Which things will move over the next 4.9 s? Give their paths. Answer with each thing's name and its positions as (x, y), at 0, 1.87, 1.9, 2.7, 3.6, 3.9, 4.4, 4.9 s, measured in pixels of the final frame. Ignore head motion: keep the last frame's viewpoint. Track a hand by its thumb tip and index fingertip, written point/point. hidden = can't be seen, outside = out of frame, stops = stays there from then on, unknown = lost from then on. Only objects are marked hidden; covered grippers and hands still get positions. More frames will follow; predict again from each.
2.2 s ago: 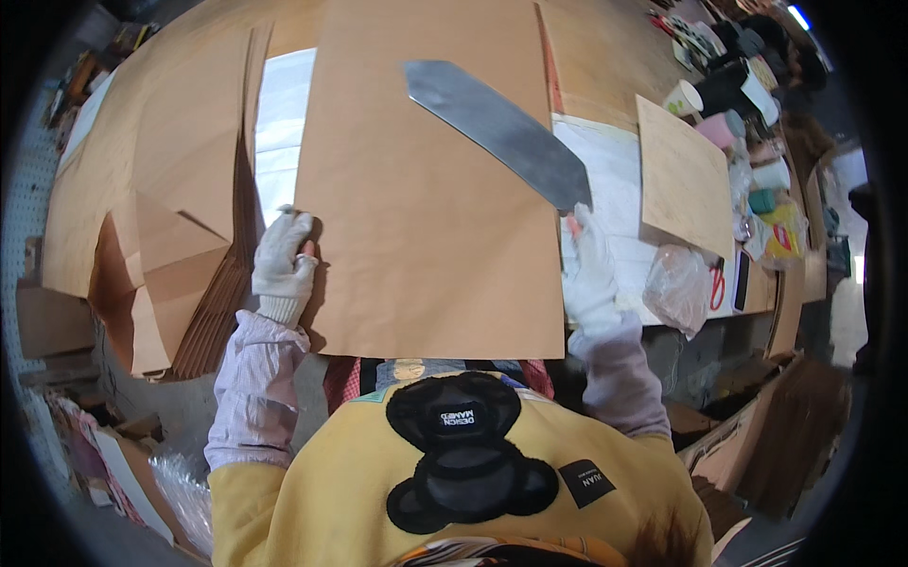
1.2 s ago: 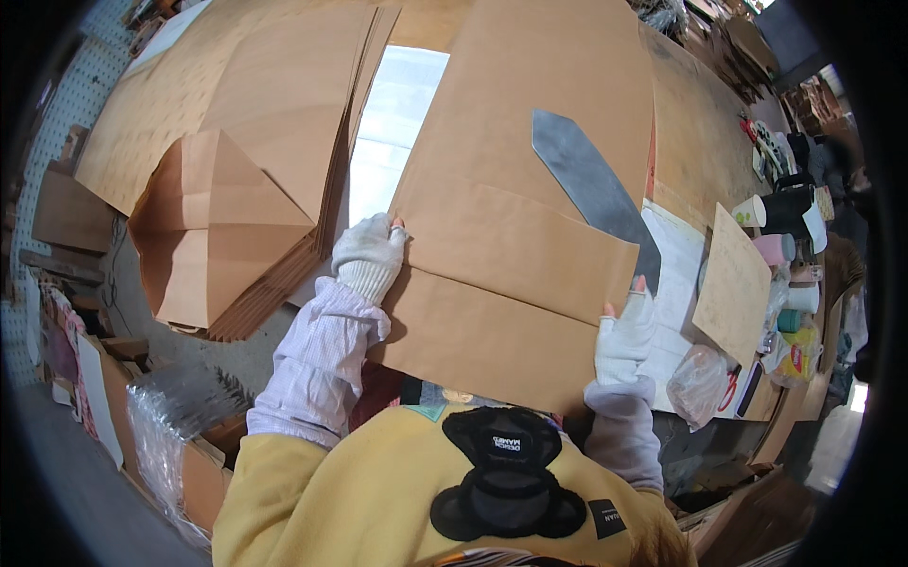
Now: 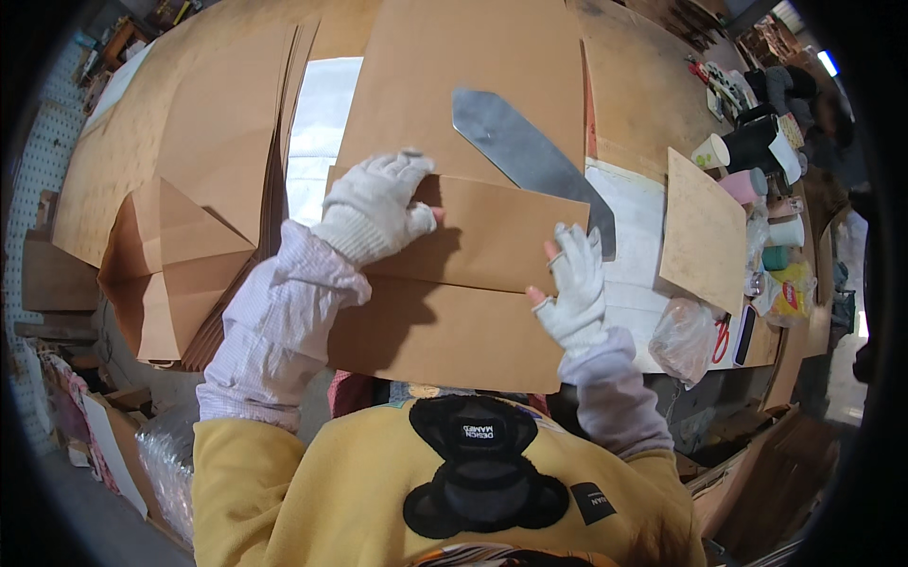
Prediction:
brown paper bag: (461, 177) (467, 191) (467, 193) (461, 197) (434, 185) (436, 180) (452, 195) (454, 185)
left hand: (422, 222)/(421, 170) (445, 278)/(459, 239) (450, 264)/(461, 222) (325, 245)/(345, 229) (290, 257)/(332, 231) (357, 290)/(360, 239) (390, 299)/(384, 246) (412, 297)/(417, 234)
right hand: (530, 295)/(549, 245) (510, 306)/(527, 254) (509, 306)/(526, 252) (476, 275)/(494, 223) (411, 306)/(402, 289) (402, 308)/(397, 291) (427, 208)/(441, 189) (561, 191)/(590, 173)

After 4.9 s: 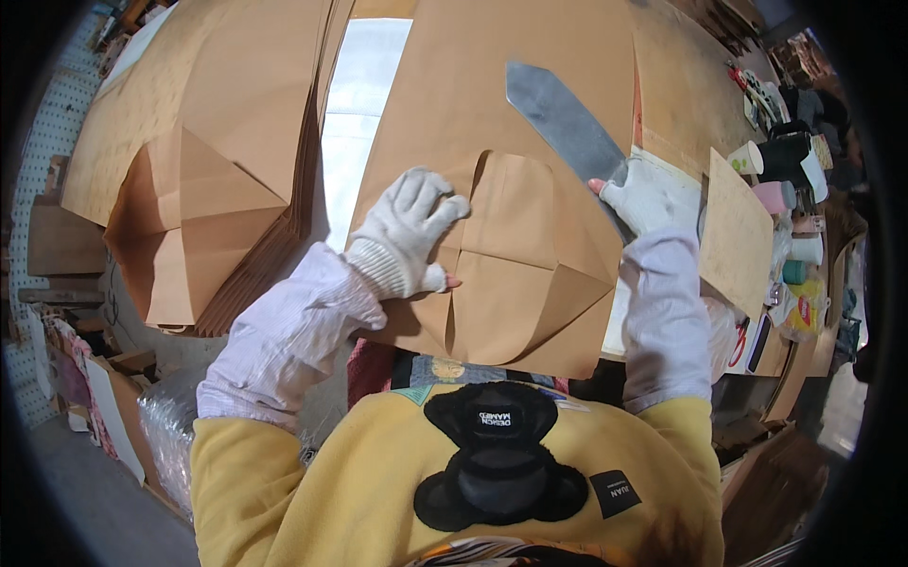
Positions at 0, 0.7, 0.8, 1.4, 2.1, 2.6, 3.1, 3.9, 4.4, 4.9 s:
pointed metal template plate: (575, 139) (476, 254) (476, 255) (480, 254) (483, 254) (482, 229) (494, 218) (514, 190) (587, 148) (587, 148)
brown paper bag: (504, 156) (497, 147) (496, 148) (524, 153) (517, 158) (505, 158) (507, 154) (503, 140) (458, 95) (235, 130)
left hand: (450, 268)/(462, 203) (407, 303)/(410, 257) (411, 305)/(418, 261) (389, 307)/(413, 263) (392, 314)/(414, 268) (420, 266)/(416, 246) (434, 224)/(445, 187) (367, 230)/(356, 214) (269, 161)/(283, 137) (157, 238)/(154, 240)
right hand: (605, 176)/(634, 162) (551, 234)/(555, 230) (548, 232)/(552, 228) (480, 292)/(497, 230) (501, 273)/(507, 235) (539, 297)/(560, 283) (535, 249)/(556, 226) (580, 211)/(599, 196) (556, 241)/(572, 237) (285, 213)/(279, 197)

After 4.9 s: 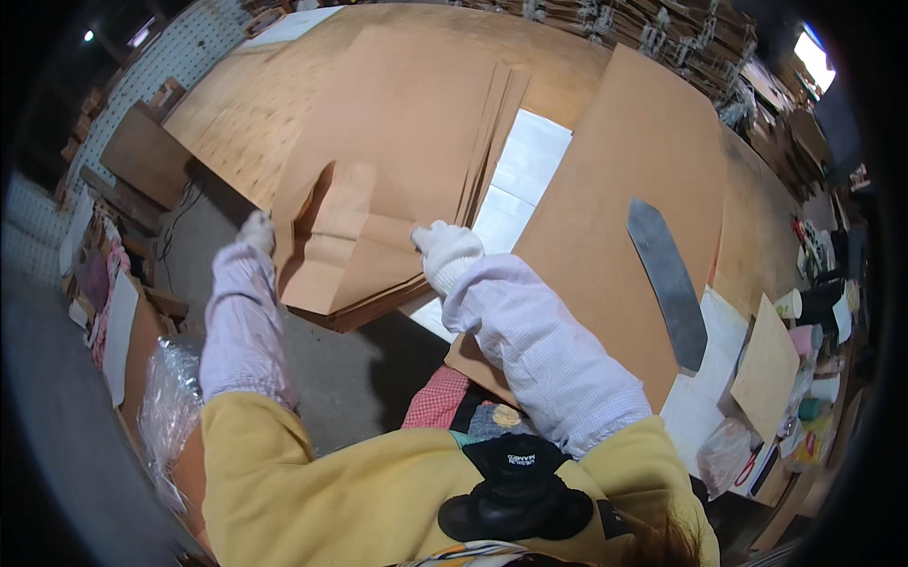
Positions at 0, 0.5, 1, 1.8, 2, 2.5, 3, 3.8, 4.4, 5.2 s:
brown paper bag: (390, 156) (408, 144) stops
brown paper bag: (617, 234) (617, 234) (604, 291) (611, 271) (610, 268) (604, 270) (609, 272) (614, 270) (628, 270) (614, 280)
left hand: (271, 210)/(264, 211) (344, 245)/(362, 203) (471, 286)/(490, 254) (494, 271)/(487, 278) (503, 268)/(485, 274) (503, 262)/(489, 272) (509, 264)/(500, 245) (591, 277)/(596, 239) (582, 273)/(580, 250) (608, 395)/(620, 381)
right hand: (427, 250)/(422, 234) (634, 378)/(657, 352) (668, 381)/(663, 380) (655, 371)/(660, 374) (659, 374)/(667, 369) (660, 372)/(674, 360) (608, 352)/(633, 311) (628, 386)/(656, 350) (604, 359)/(618, 343) (693, 392)/(669, 349)

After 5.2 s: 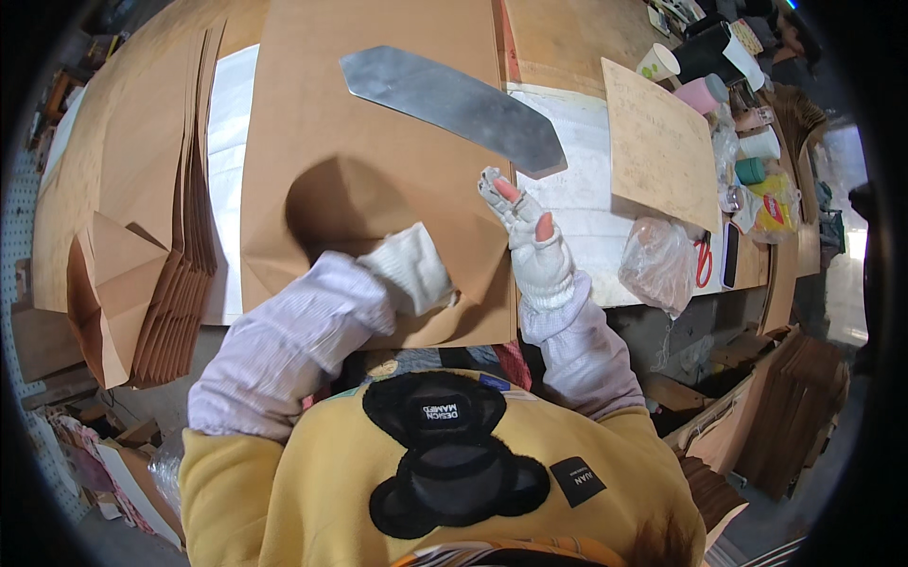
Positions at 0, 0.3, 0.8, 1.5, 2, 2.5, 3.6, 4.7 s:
pointed metal template plate: (457, 103) (457, 103) (457, 103) (457, 103) (448, 98) (393, 240) (372, 238) (382, 199)
brown paper bag: (379, 149) (381, 149) (380, 157) (377, 149) (374, 140) (368, 135) (380, 130) (377, 131)
left hand: (445, 274)/(458, 247) (389, 241)/(396, 199) (377, 223)/(363, 179) (317, 274)/(299, 218) (346, 268)/(337, 202) (302, 291)/(252, 246) (301, 312)/(303, 264) (322, 224)/(306, 176)
right hand: (545, 221)/(493, 182) (448, 255)/(453, 194) (446, 255)/(453, 199) (407, 226)/(419, 164) (497, 119)/(525, 87) (458, 212)/(463, 203) (382, 269)/(385, 208) (438, 218)/(465, 182)

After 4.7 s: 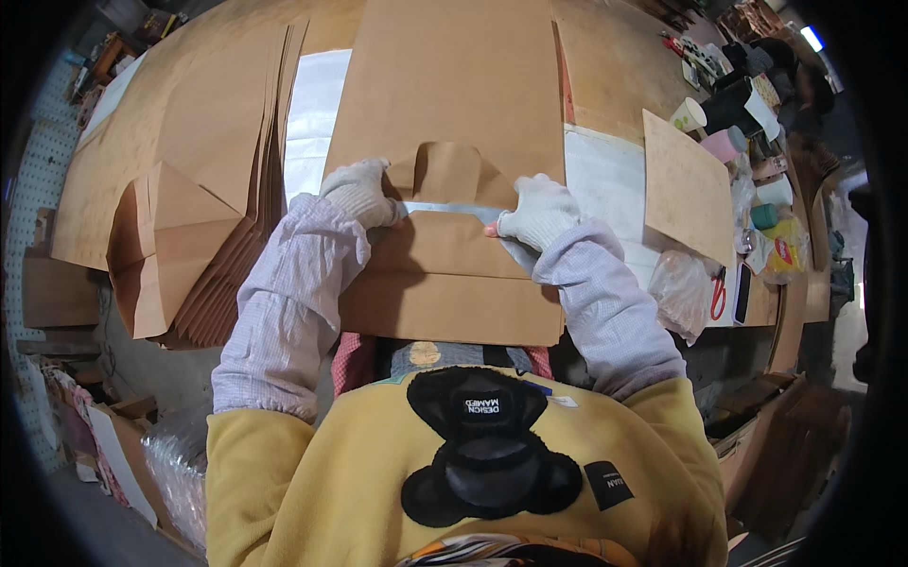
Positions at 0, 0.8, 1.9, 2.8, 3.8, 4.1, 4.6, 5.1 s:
pointed metal template plate: (447, 210) (432, 240) (522, 134) stops
brown paper bag: (451, 149) (449, 147) (194, 174) (209, 148) stops
brown paper bag: hidden hidden (422, 108) (452, 178) (442, 157) (442, 156) (448, 144) (450, 146)
left hand: (391, 223)/(380, 178) (338, 236)/(329, 213) (136, 275)/(135, 276) (325, 239)/(331, 200) (335, 207)/(325, 223) (333, 204)/(326, 217) (448, 243)/(458, 180) (412, 194)/(405, 136)
right hand: (496, 233)/(522, 205) (510, 230)/(527, 199) (257, 219)/(252, 214) (565, 242)/(569, 248) (558, 237)/(567, 221) (519, 230)/(529, 185) (437, 230)/(438, 176) (534, 236)/(550, 194)

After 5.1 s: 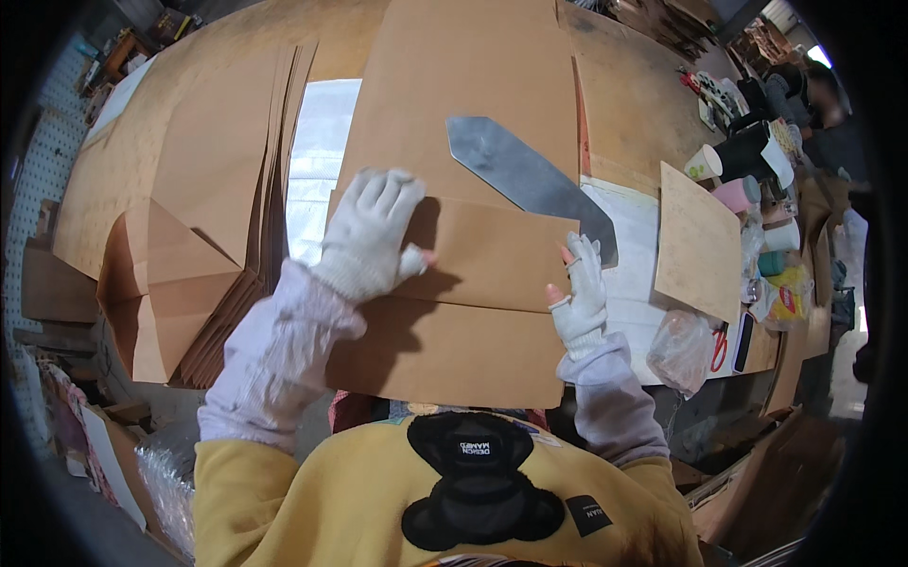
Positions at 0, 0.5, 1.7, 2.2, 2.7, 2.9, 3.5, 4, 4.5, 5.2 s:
pointed metal template plate: (536, 183) (536, 183) (536, 183) (536, 183) (536, 183) (536, 183) (533, 179) (476, 233) (440, 299) (441, 299)
brown paper bag: (461, 198) (459, 207) (464, 217) (459, 223) (459, 222) (452, 221) (450, 222) (454, 199) (448, 199) (470, 199)
left hand: (419, 251)/(414, 188) (402, 289)/(411, 233) (514, 324)/(526, 293) (465, 253)/(467, 211) (331, 239)/(345, 231) (357, 297)/(360, 256) (398, 329)/(396, 270) (434, 305)/(420, 253) (380, 350)/(384, 310) (359, 353)/(376, 311)
right hand: (542, 293)/(560, 251) (467, 318)/(483, 262) (529, 319)/(538, 270) (504, 322)/(521, 271) (483, 301)/(499, 248) (471, 286)/(489, 234) (547, 229)/(562, 200) (569, 235)/(574, 233) (517, 271)/(523, 268) (451, 333)/(460, 276)

